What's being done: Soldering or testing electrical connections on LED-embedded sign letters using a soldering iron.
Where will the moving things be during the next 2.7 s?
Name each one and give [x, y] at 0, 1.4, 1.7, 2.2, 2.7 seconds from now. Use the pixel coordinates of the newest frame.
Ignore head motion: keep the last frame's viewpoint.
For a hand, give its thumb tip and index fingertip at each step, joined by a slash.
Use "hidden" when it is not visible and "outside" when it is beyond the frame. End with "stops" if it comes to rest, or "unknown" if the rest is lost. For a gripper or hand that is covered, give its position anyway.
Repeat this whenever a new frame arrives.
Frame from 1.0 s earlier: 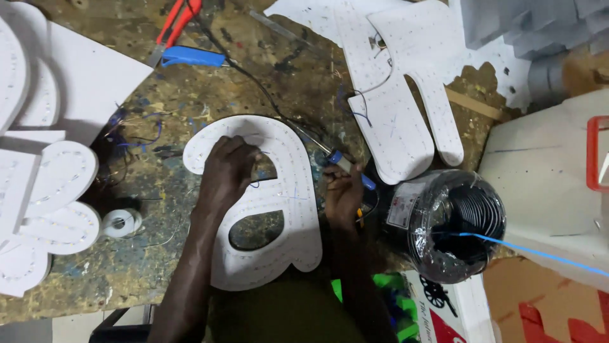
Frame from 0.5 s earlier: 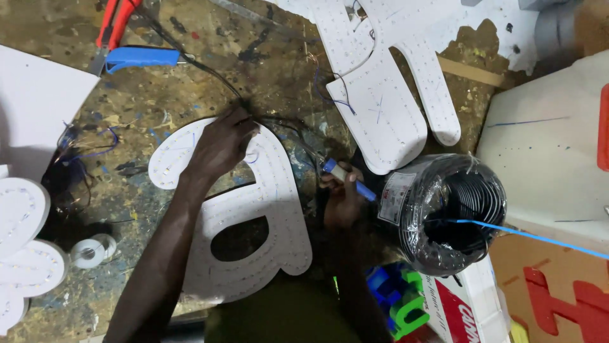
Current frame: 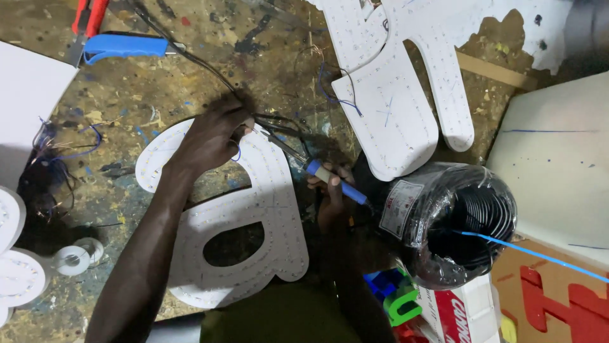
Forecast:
blue-handled soldering iron: [319, 171] [315, 170] [315, 170] [321, 170] [335, 168]
short thin blue lead wire: [237, 155] [256, 162] [259, 161] [260, 161] [269, 154]
left hand: [248, 131]/[250, 125] [250, 130]/[252, 123] [250, 130]/[251, 125] [252, 134]/[251, 130] [248, 128]/[248, 102]
right hand: [337, 176]/[327, 166] [332, 181]/[318, 164] [333, 181]/[320, 164] [341, 179]/[326, 165] [355, 178]/[341, 166]

